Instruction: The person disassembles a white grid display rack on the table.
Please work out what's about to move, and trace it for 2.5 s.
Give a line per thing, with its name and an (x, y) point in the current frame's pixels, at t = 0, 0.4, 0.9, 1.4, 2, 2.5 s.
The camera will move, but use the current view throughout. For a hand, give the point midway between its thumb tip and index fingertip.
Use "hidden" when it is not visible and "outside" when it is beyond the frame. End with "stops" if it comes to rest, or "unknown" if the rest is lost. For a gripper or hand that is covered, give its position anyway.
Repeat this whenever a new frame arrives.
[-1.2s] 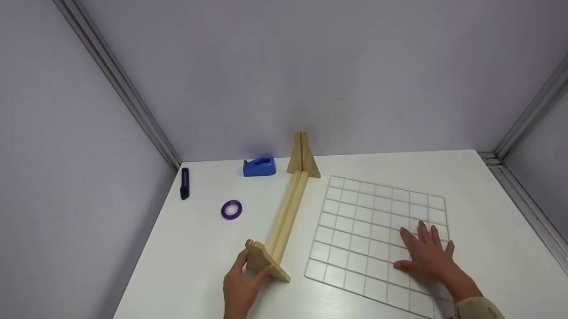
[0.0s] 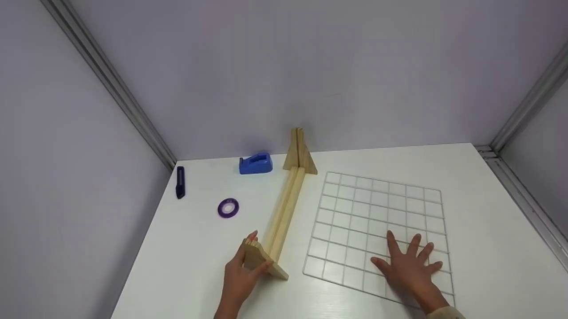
left hand: (265, 243) (268, 245) (270, 247) (274, 248) (280, 252) (285, 253)
right hand: (379, 242) (382, 244) (383, 244) (385, 241) (387, 237) (388, 232)

